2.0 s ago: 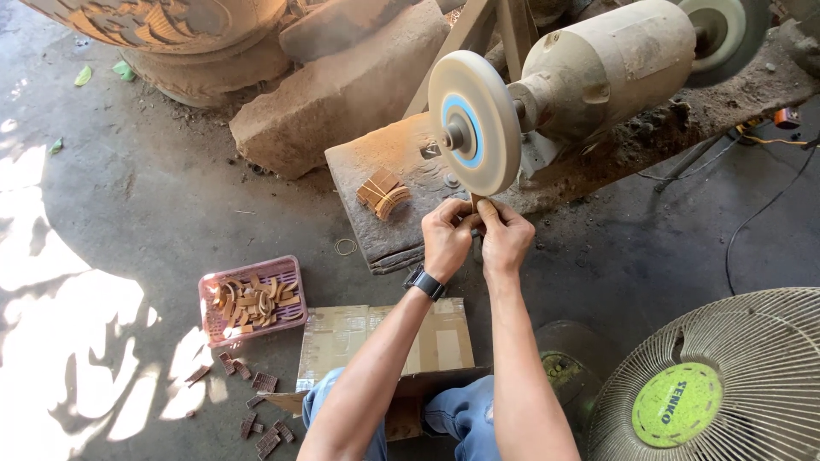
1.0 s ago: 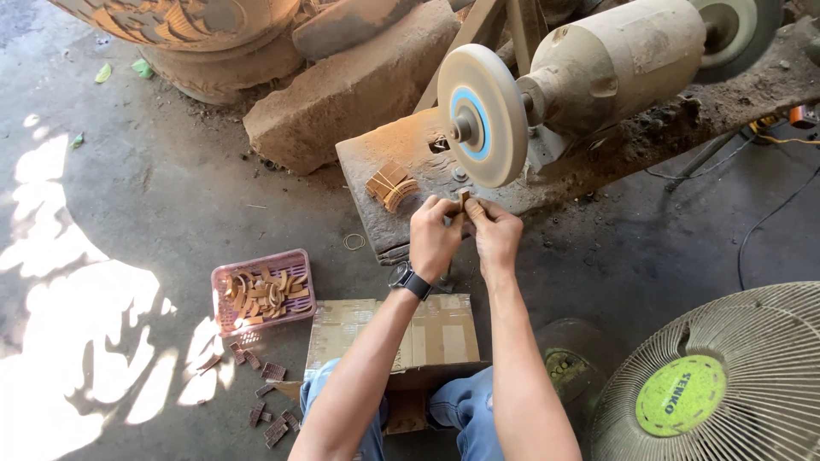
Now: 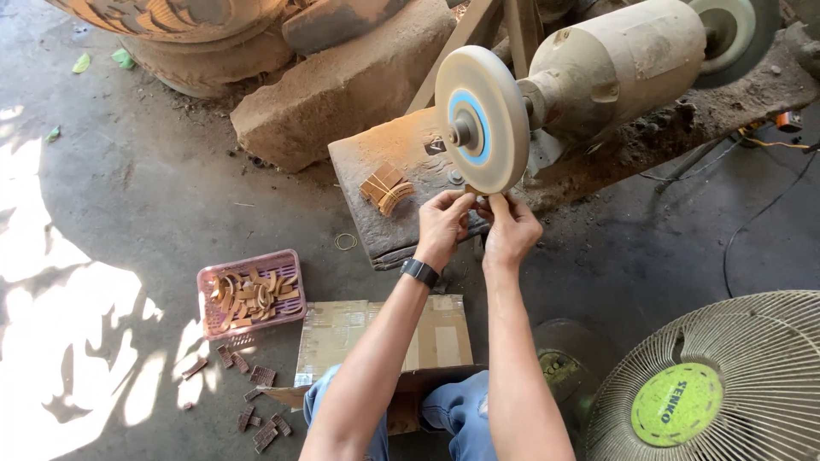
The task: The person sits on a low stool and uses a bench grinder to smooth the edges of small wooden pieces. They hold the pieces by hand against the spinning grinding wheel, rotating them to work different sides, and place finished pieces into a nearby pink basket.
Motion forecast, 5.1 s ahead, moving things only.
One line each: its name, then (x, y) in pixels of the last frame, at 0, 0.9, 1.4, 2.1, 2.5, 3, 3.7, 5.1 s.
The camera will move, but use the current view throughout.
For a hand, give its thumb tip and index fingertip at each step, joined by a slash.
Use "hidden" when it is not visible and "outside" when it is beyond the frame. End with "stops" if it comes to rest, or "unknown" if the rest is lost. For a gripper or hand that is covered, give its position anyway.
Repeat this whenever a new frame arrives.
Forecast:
small curved wooden pieces: (475, 193) (479, 197) (477, 196) (470, 201) (473, 201) (477, 200) (456, 191) (477, 195)
left hand: (469, 195)/(470, 196) (474, 201)/(467, 205) (476, 199)/(465, 207) (467, 203)/(458, 210) (468, 217)/(458, 217) (467, 202)/(467, 202) (448, 196)/(445, 198) (474, 201)/(463, 207)
right hand: (495, 191)/(495, 187) (489, 200)/(483, 187) (489, 201)/(485, 182) (478, 207)/(475, 190) (478, 206)/(473, 198) (487, 208)/(490, 194) (472, 191)/(467, 188) (487, 202)/(485, 184)

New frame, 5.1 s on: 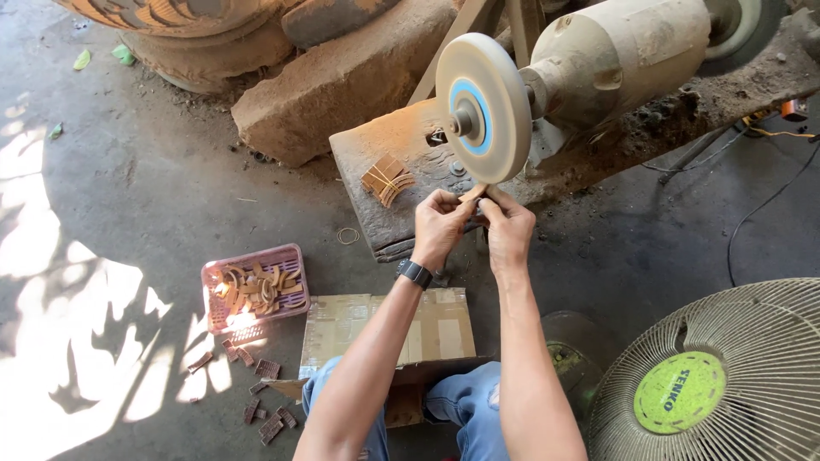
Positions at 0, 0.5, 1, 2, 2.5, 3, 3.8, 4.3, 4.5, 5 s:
small curved wooden pieces: (473, 193) (469, 199) (467, 238) (471, 201) (464, 199) stops
left hand: (470, 199)/(460, 206) (462, 209)/(453, 210) (459, 201)/(473, 238) (471, 213)/(466, 209) (460, 214)/(457, 207) stops
right hand: (483, 200)/(481, 182) (479, 198)/(475, 193) (453, 251)/(451, 251) (478, 203)/(477, 206) (470, 199)/(468, 196) (471, 199)/(469, 197) (473, 199)/(471, 197) (475, 198)/(473, 199) (475, 197)/(474, 198) (471, 196)/(470, 193)

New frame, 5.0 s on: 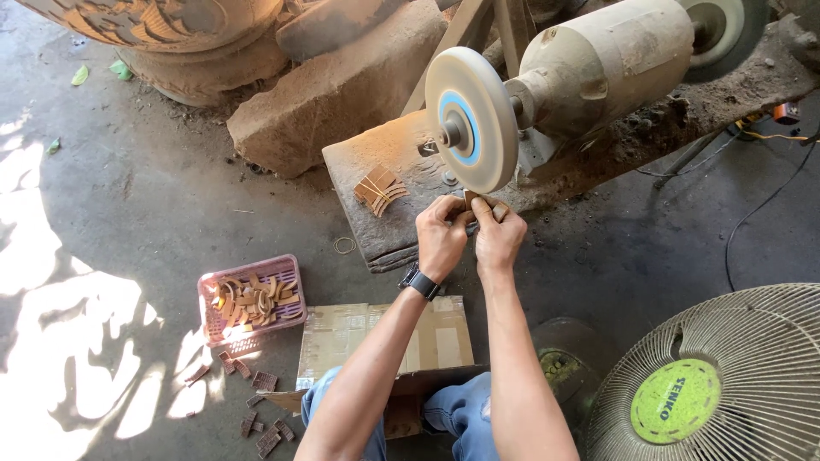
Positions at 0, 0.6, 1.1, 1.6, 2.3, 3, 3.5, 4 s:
left hand: (467, 213)/(467, 206) (470, 213)/(469, 207) (472, 214)/(472, 207) (456, 214)/(451, 211) (458, 197)/(460, 201) (450, 207)/(444, 204) (481, 203)/(473, 212) (479, 201)/(472, 209)
right hand: (478, 197)/(477, 195) (479, 198)/(479, 196) (483, 198)/(481, 197) (465, 202)/(465, 208) (482, 196)/(485, 198) (471, 202)/(475, 206) (496, 201)/(491, 189) (490, 201)/(487, 193)

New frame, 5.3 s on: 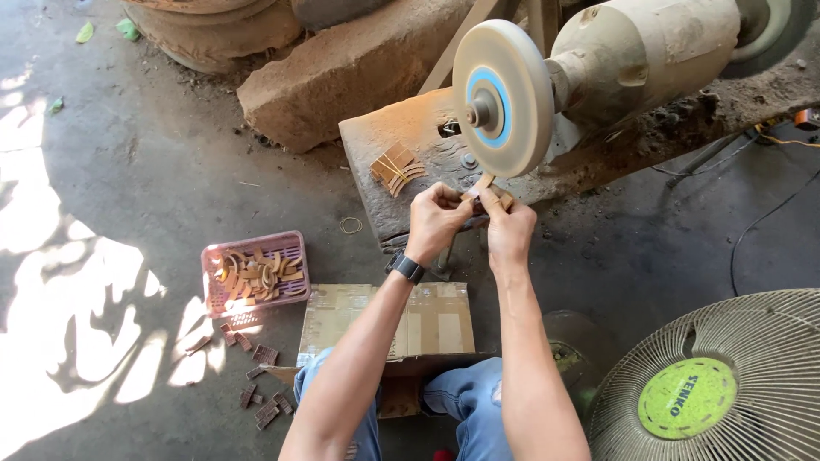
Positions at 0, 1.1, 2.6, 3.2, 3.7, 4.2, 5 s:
small curved wooden pieces: (480, 187) (469, 182) (480, 188) (482, 190) (482, 214) (320, 291) (205, 288)
left hand: (472, 200)/(463, 202) (466, 186)/(462, 193) (475, 196)/(466, 198) (480, 198)/(470, 201) (478, 238)/(472, 231) (278, 284)/(313, 272) (219, 293)/(209, 294)
right hand: (486, 190)/(481, 185) (489, 182)/(489, 186) (492, 193)/(485, 181) (497, 193)/(489, 181) (487, 205)/(485, 203) (318, 297)/(326, 258) (426, 321)/(418, 301)

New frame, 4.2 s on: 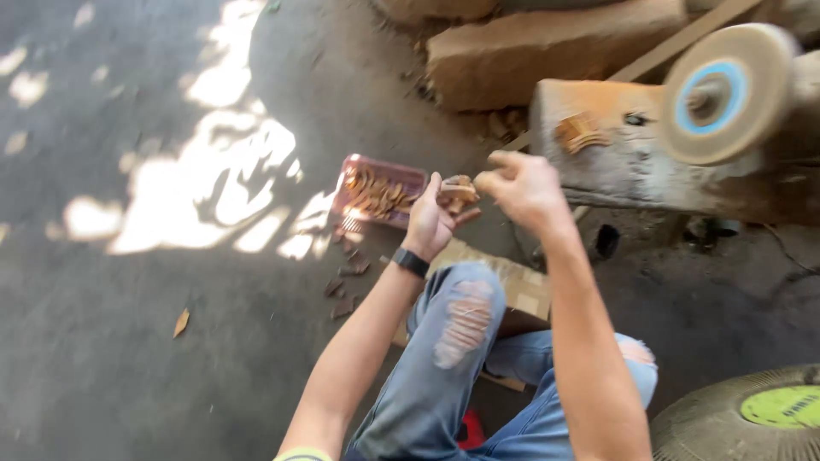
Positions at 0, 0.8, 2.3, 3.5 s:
small curved wooden pieces: (457, 196) (350, 169) hidden hidden
rubber-banded bundle of wooden pieces: (580, 132) (580, 132) (540, 231) (587, 140)
left hand: (431, 174)/(458, 178) (361, 176)/(348, 177) (545, 185)/(566, 215) (573, 206)/(576, 184)
right hand: (481, 182)/(492, 159) (565, 228)/(561, 215) (558, 230)/(562, 209) (632, 269)/(625, 262)

